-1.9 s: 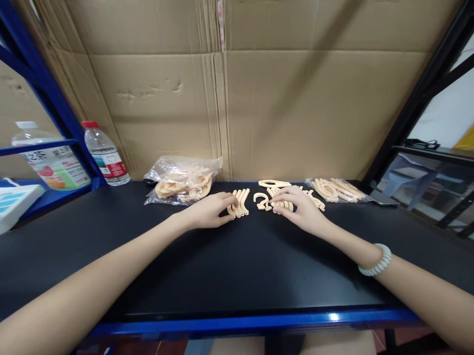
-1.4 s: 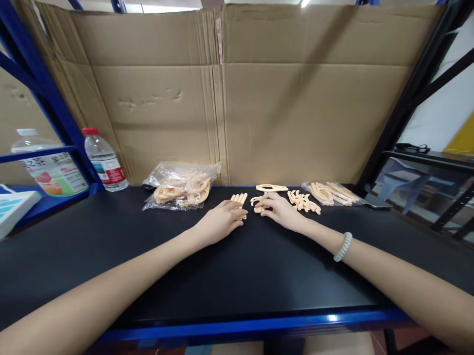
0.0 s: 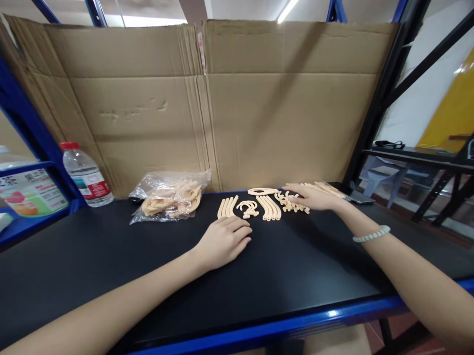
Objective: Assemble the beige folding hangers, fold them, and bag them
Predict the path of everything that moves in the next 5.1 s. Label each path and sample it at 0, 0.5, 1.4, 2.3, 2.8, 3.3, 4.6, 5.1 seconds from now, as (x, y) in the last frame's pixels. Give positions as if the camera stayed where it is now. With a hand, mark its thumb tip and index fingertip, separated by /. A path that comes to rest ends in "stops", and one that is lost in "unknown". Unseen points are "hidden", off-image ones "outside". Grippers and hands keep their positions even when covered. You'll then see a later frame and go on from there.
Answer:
beige curved hanger arm: (263, 190) (262, 192) (250, 219) (224, 210) (242, 245) (236, 257) (233, 256) (235, 235)
beige curved hanger arm: (263, 193) (262, 195) (258, 234) (256, 233) (273, 201) (278, 215) (287, 228) (222, 234)
beige hanger hook: hidden hidden (255, 227) (239, 217) hidden hidden hidden (234, 230)
small beige hanger clip: hidden hidden hidden hidden hidden (259, 230) (260, 225) (294, 191)
left hand: (248, 237)/(251, 233) (251, 244)/(256, 244) (250, 227)/(248, 213) (228, 210)/(229, 226) (251, 225)/(249, 230) (259, 235)/(260, 238) (254, 230)/(255, 245) (242, 218)/(249, 218)
right hand: (290, 200)/(280, 189) (264, 190)/(264, 188) (262, 214)/(257, 202) (267, 208)/(270, 214) (265, 216)/(268, 211) (259, 229)/(264, 226) (270, 223)/(259, 230) (299, 195)/(292, 194)

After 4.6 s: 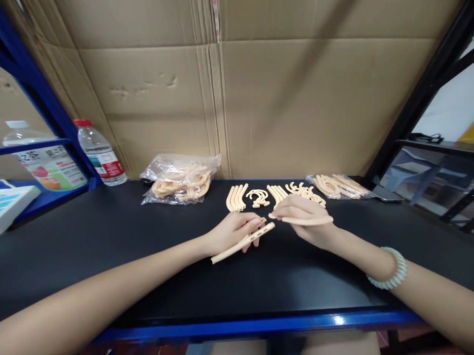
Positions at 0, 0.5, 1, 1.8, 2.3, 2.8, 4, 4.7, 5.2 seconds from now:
beige curved hanger arm: (241, 245) (244, 223) (251, 224) (241, 223) (243, 211) (248, 211) (244, 218) stops
beige curved hanger arm: (304, 221) (231, 221) (235, 222) (261, 219) (270, 227) (267, 199) hidden (286, 196) (288, 195)
beige hanger hook: hidden (244, 218) (247, 221) (249, 235) hidden hidden (259, 209) stops
small beige hanger clip: (273, 215) (310, 182) hidden hidden hidden hidden hidden hidden hidden
left hand: (265, 220)/(265, 235) (253, 206)/(260, 207) (251, 208)/(258, 199) (257, 217)/(256, 196) (255, 216)/(256, 212) (262, 211)/(259, 216) (244, 200)/(247, 210) stops
right hand: (284, 215)/(271, 221) (315, 187)/(307, 185) (284, 208)/(273, 199) (265, 246)/(261, 237) (271, 228)/(269, 230) (270, 225)/(269, 230) (305, 184)/(295, 183) (290, 202)/(285, 205) (293, 202)/(290, 208)

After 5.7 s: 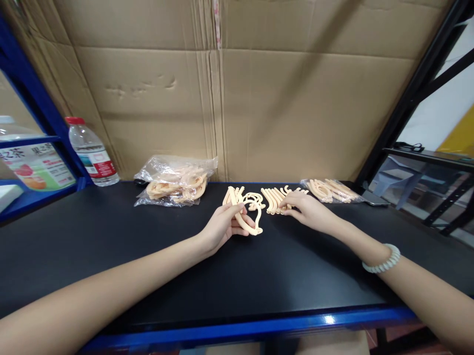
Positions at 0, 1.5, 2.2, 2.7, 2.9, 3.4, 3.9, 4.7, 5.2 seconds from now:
beige curved hanger arm: (240, 219) (258, 203) (255, 200) (260, 215) (261, 222) (260, 226) (261, 222) (232, 237) (228, 238)
beige hanger hook: (258, 214) (267, 245) (256, 224) (250, 243) (245, 244) (245, 252) (247, 254) (242, 227) (243, 227)
small beige hanger clip: hidden (263, 222) (283, 228) (290, 236) (292, 240) (291, 244) (277, 225) (298, 179) (299, 185)
left hand: (246, 206)/(246, 214) (253, 214)/(256, 209) (244, 209)/(248, 203) (250, 220)/(255, 215) (251, 225)/(251, 223) (254, 229)/(244, 233) (257, 229)/(245, 231) (247, 207)/(245, 221) (248, 207)/(246, 220)
right hand: (284, 210)/(280, 212) (275, 208)/(278, 204) (278, 203)/(273, 199) (270, 214)/(266, 225) (268, 221)/(271, 237) (264, 229)/(278, 243) (267, 224)/(280, 240) (296, 184)/(291, 184) (316, 193)/(300, 185)

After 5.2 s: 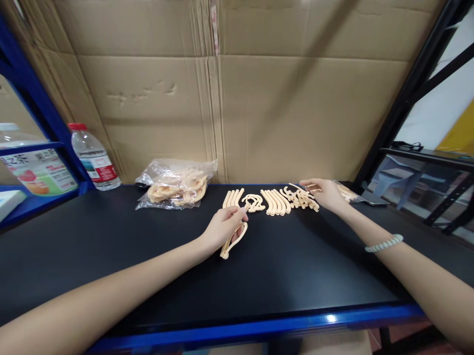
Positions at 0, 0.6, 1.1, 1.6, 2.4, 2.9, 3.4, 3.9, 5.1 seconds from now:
beige curved hanger arm: (229, 240) (240, 229) (236, 229) (242, 226) (224, 216) (219, 212) (217, 194) (221, 205) (222, 194)
beige hanger hook: (244, 229) (259, 221) (252, 217) (255, 222) (262, 229) (263, 235) (267, 210) hidden hidden
left hand: (248, 209)/(246, 221) (247, 204)/(241, 211) (247, 204)/(236, 208) (237, 202)/(224, 198) (257, 231)/(255, 233) (254, 233)/(252, 239) (218, 208)/(225, 209) (222, 216)/(220, 210) (251, 231)/(242, 206)
right hand: (315, 193)/(299, 186) (277, 217)/(263, 211) (261, 252)/(246, 239) (263, 235)/(261, 234) (263, 233)/(262, 231) (261, 239)/(265, 242) (270, 213)/(266, 215) (268, 212)/(262, 211) (265, 230)/(264, 205)

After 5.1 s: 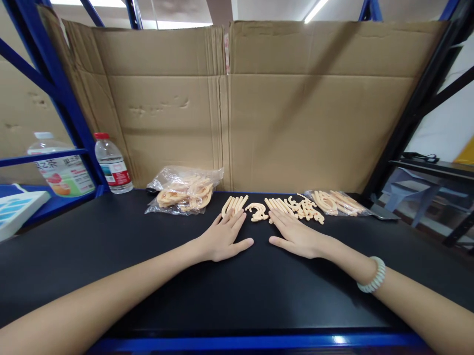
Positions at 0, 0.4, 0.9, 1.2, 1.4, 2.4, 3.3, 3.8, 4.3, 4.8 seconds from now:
beige curved hanger arm: (226, 206) (226, 206) (226, 206) (226, 206) (226, 206) (233, 196) stops
right hand: (268, 240)/(268, 214) (285, 214)/(278, 197) (294, 206)/(288, 196) (275, 222)/(269, 207) (275, 217)/(269, 200) (281, 204)/(275, 200) (273, 230)/(264, 230) (277, 227)/(270, 233) (275, 229)/(273, 234) (271, 226)/(275, 231)

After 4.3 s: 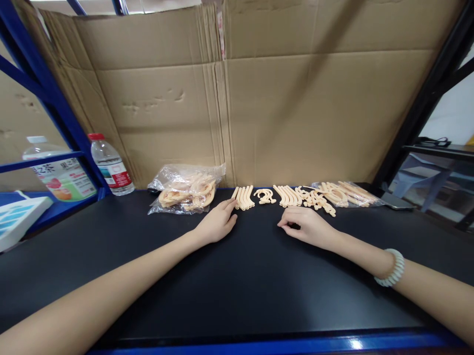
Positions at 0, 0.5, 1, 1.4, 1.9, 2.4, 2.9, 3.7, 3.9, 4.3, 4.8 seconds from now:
beige curved hanger arm: (235, 195) (235, 195) (235, 195) (234, 196) (232, 196) (253, 205) (246, 208) (244, 227) (244, 229) (247, 229) (248, 233)
beige hanger hook: hidden hidden hidden hidden (280, 197) (265, 209) (277, 201) (278, 206) stops
left hand: (236, 215)/(239, 203) (236, 215)/(240, 202) (234, 213)/(239, 200) (230, 212)/(237, 203) (233, 208)/(237, 211) (260, 229)/(261, 227) (261, 225)/(255, 212) (265, 234)/(263, 233) (265, 234)/(266, 234) (266, 235)/(269, 235) (268, 239)/(273, 238)
right hand: (283, 224)/(282, 230) (279, 222)/(284, 226) (269, 204)/(265, 200) (263, 198)/(261, 200) (279, 195)/(275, 197) (276, 214)/(269, 214) (276, 218)/(279, 209) (274, 221)/(276, 225) (273, 222)/(276, 226) (272, 223)/(278, 226) (270, 226)/(279, 228)

